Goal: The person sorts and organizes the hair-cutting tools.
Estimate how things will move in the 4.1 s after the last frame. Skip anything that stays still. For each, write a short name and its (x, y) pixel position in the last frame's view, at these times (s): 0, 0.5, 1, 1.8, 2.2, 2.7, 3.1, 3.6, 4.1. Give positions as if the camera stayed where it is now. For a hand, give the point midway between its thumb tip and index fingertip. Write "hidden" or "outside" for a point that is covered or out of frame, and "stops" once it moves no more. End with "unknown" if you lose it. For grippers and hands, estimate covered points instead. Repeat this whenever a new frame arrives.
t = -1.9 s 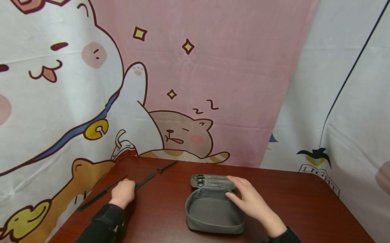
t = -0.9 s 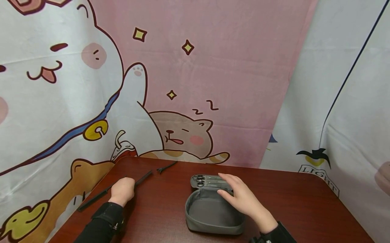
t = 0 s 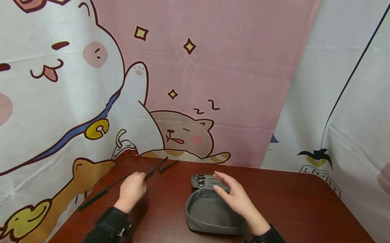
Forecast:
black comb with flat handle: (152, 172) (169, 171) (186, 175) (206, 183) (209, 184) (213, 186) (218, 187) (222, 186) (224, 193)
left hand: (145, 182) (163, 180) (181, 182) (199, 190) (204, 191) (206, 192) (198, 192) (192, 196) (191, 200)
right hand: (216, 181) (216, 180) (217, 177) (220, 174) (221, 176) (222, 176) (227, 175) (226, 176) (224, 180)

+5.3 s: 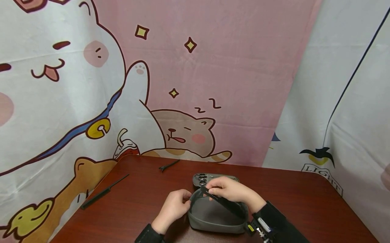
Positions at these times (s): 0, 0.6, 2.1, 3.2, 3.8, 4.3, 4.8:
black comb with flat handle: (224, 202) (223, 205) (218, 212) (215, 216) (212, 217) (213, 218) (219, 217)
right hand: (210, 195) (206, 198) (201, 205) (200, 211) (200, 215) (201, 215) (202, 208)

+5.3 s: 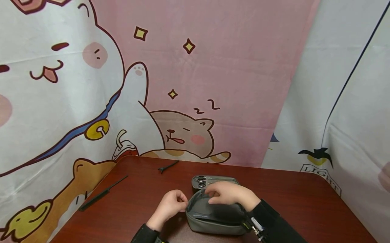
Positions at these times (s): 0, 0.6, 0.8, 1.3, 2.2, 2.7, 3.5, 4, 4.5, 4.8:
left hand: (188, 206) (188, 202) (185, 198) (162, 192) (127, 188) (115, 190) (107, 189) (106, 190) stops
right hand: (209, 200) (223, 193) (229, 192) (239, 195) (241, 205) stops

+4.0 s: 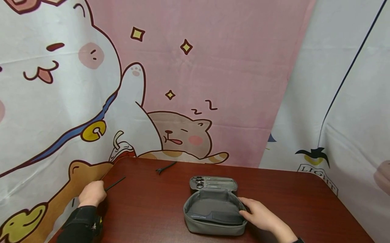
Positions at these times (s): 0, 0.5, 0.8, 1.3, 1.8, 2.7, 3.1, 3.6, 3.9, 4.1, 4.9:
black rat-tail comb: (105, 190) (105, 191) (105, 191) (106, 192) (107, 191) (126, 184) (138, 183) (149, 183) (157, 184) (163, 184) (186, 187)
left hand: (103, 192) (102, 194) (101, 194) (102, 194) (104, 195) (128, 188) (140, 186) (152, 187) (160, 187) (165, 188) (191, 189)

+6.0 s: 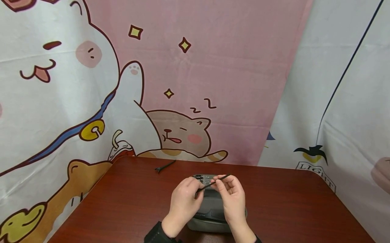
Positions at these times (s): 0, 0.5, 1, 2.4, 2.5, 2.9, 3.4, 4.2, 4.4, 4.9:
black rat-tail comb: (203, 188) (205, 188) (208, 185) (219, 192) (219, 193) (221, 198) (220, 200) (220, 205) stops
left hand: (205, 190) (208, 191) (205, 188) (190, 197) (190, 198) (189, 201) stops
right hand: (220, 181) (218, 180) (221, 177) (209, 183) (208, 184) (205, 189) (205, 194) (204, 199) stops

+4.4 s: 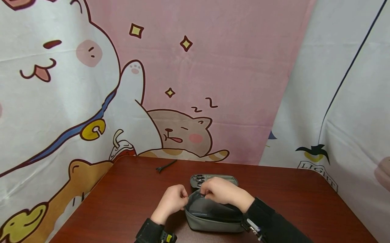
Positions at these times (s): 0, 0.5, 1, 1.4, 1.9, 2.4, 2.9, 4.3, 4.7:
right hand: (206, 199) (204, 201) (204, 206) (203, 208) (200, 204) (203, 201) (210, 198) (242, 191) (244, 197)

